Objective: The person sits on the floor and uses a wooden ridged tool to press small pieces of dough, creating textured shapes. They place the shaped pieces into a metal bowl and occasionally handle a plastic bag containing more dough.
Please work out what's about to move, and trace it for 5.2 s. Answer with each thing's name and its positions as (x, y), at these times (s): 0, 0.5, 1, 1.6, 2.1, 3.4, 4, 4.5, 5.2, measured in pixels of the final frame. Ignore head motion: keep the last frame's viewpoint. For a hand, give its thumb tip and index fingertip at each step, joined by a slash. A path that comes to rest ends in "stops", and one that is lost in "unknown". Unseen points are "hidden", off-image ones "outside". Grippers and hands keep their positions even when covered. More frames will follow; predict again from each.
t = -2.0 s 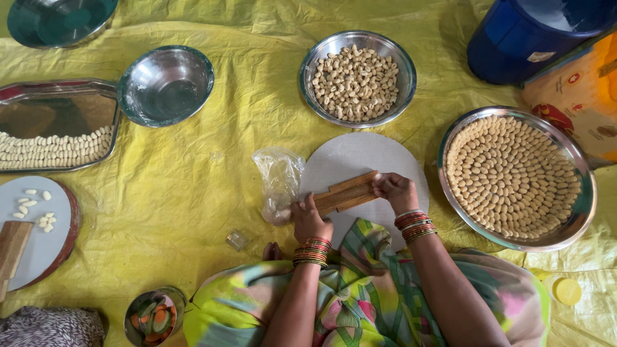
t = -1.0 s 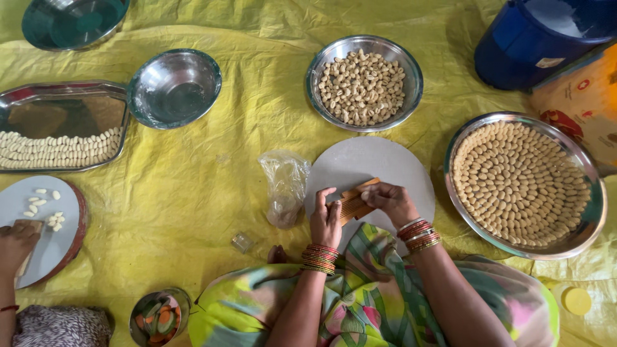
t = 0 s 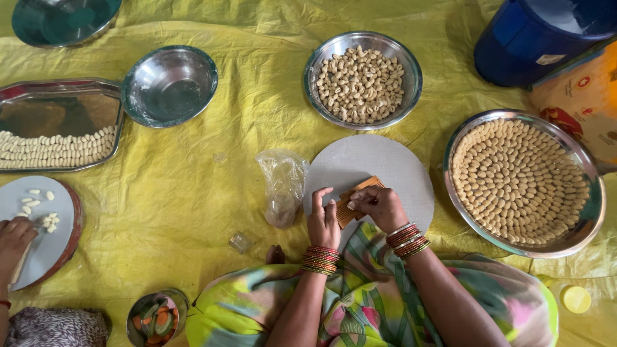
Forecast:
left hand: (330, 199)/(329, 189) (329, 200)/(328, 188) (328, 201)/(328, 190) (325, 200)/(324, 190) (324, 201)/(323, 192) (335, 194)/(340, 195) (346, 198)/(345, 196) (329, 217)/(326, 199) (344, 205)/(342, 198)
right hand: (355, 204)/(354, 200) (361, 201)/(362, 197) (367, 199)/(369, 196) (355, 203)/(363, 192) (365, 194)/(362, 188) (383, 147)/(384, 134) (362, 215)/(358, 210) (381, 190)/(377, 185) (372, 198)/(369, 196)

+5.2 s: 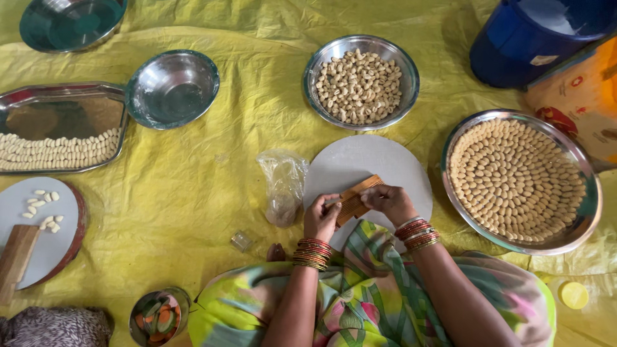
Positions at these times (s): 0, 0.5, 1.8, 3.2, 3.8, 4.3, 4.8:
wooden ridged board: (356, 200) (357, 197) (350, 204) (334, 210) (352, 203) (344, 208) (344, 208)
clear plastic bag: (283, 186) (283, 186) (283, 186) (283, 186) (272, 192) (351, 170) (375, 197)
large lump of dough: (282, 212) (282, 212) (282, 212) (282, 212) (268, 217) (338, 188) (346, 192)
left hand: (340, 204)/(338, 197) (336, 205)/(335, 192) (332, 208)/(332, 196) (339, 212)/(325, 200) (343, 208)/(331, 199) (346, 195)/(351, 196) (353, 194)/(354, 195)
right hand: (368, 197)/(365, 195) (349, 209)/(347, 204) (373, 195)/(373, 194) (310, 167)/(314, 141) (286, 171)/(294, 172) (364, 139)/(355, 146) (374, 198)/(370, 202)

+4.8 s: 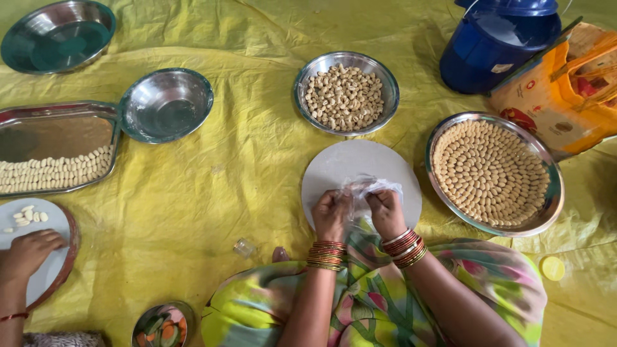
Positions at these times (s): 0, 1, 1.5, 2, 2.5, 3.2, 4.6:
clear plastic bag: (366, 195) (375, 203) (408, 209) (386, 199) (371, 205) (359, 202) (332, 217)
large lump of dough: (341, 190) (347, 198) (369, 187) (364, 191) (361, 198) (352, 192) (342, 226)
left hand: (347, 192)/(347, 194) (384, 207)/(391, 213) (409, 222)/(400, 209) (374, 212)/(370, 208) (346, 207)/(346, 206) (332, 206)/(335, 202) (299, 196)/(309, 207)
right hand: (365, 196)/(362, 200) (363, 205)/(361, 199) (398, 198)/(391, 186) (386, 183)/(373, 180) (368, 202)/(366, 194) (352, 213)/(351, 183) (347, 235)/(335, 214)

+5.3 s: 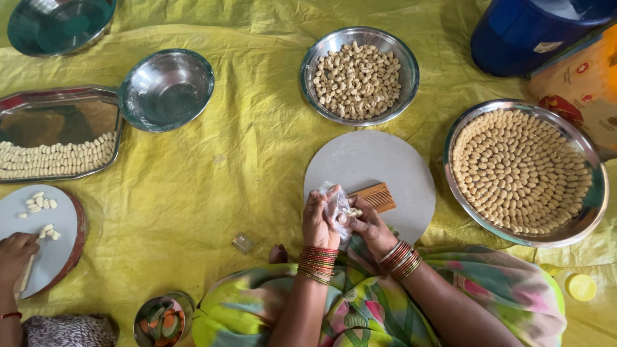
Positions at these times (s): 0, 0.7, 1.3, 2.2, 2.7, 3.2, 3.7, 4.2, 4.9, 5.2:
clear plastic bag: (335, 208) (337, 210) (343, 187) (336, 185) (346, 197) (341, 193) (332, 196) (340, 194) (340, 202) (338, 200)
large lump of dough: (351, 213) (354, 214) (372, 193) (361, 192) (370, 200) (367, 190) (363, 198) stops
left hand: (319, 197)/(321, 199) (318, 198)/(324, 199) (311, 191)/(325, 188) (336, 209)/(336, 201) (336, 204)/(337, 197) (339, 195)/(341, 191) (326, 192)/(325, 187) (344, 205)/(338, 195) (327, 201)/(341, 194) (327, 200)/(338, 194)
right hand: (346, 220)/(342, 204) (350, 229)/(342, 206) (374, 197)/(370, 180) (354, 213)/(360, 175) (375, 199)/(366, 182) (381, 188)/(375, 167) (357, 209)/(357, 180) (357, 197)/(360, 182) (367, 194)/(355, 176) (362, 202)/(350, 180)

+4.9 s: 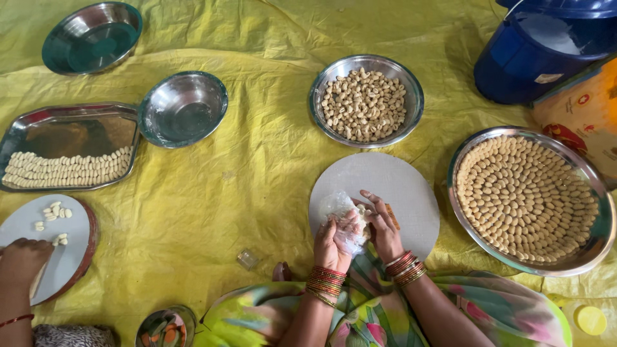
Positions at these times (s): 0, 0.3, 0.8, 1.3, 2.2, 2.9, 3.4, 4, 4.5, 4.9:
clear plastic bag: (343, 220) (342, 217) (346, 220) (330, 217) (334, 215) (330, 205) (337, 202) (329, 208) (323, 211) (279, 202)
large lump of dough: (362, 218) (361, 216) (367, 224) (355, 226) (377, 214) (368, 209) (368, 216) (372, 218) (371, 218) (389, 210)
left hand: (331, 218)/(345, 211) (331, 217)/(342, 211) (334, 217)/(342, 212) (318, 215)/(326, 208) (313, 214)/(315, 204) (347, 217)/(346, 214) (344, 217)/(347, 216) (329, 213)/(336, 215) (310, 210)/(317, 209) (256, 212)/(260, 205)
right hand: (370, 213)/(358, 195) (365, 220)/(354, 198) (363, 222)/(358, 205) (370, 236)/(352, 199) (383, 206)/(377, 196) (383, 208)/(371, 190) (353, 227)/(362, 193) (368, 210)/(361, 202) (375, 207)/(366, 206) (401, 196)/(390, 192)

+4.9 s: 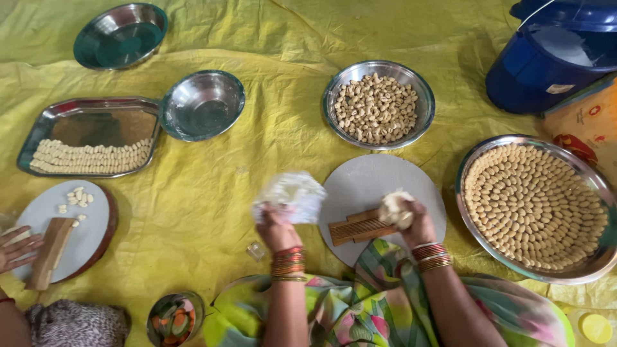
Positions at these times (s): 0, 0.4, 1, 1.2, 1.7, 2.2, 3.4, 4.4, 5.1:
clear plastic bag: (290, 198) (301, 213) (304, 227) (309, 226) (318, 224) (343, 232) (365, 246) (296, 205) (302, 221)
large lump of dough: (396, 209) (460, 188) (376, 218) (380, 217) (380, 217) (380, 217) hidden (371, 214) (474, 158)
left hand: (268, 206)/(271, 200) (264, 218)/(282, 206) (274, 228)/(286, 224) (282, 224)/(293, 221) (298, 223)/(299, 216) (341, 247)/(329, 205) (335, 262)/(353, 245) (302, 236)/(293, 229) (297, 238)/(292, 237)
right hand: (409, 196)/(398, 193) (474, 207)/(476, 173) (392, 226)/(385, 213) (402, 221)/(401, 208) (400, 217)/(400, 205) (392, 221)/(356, 219) (386, 231)/(389, 220) (362, 228)/(373, 201) (468, 180)/(484, 156)

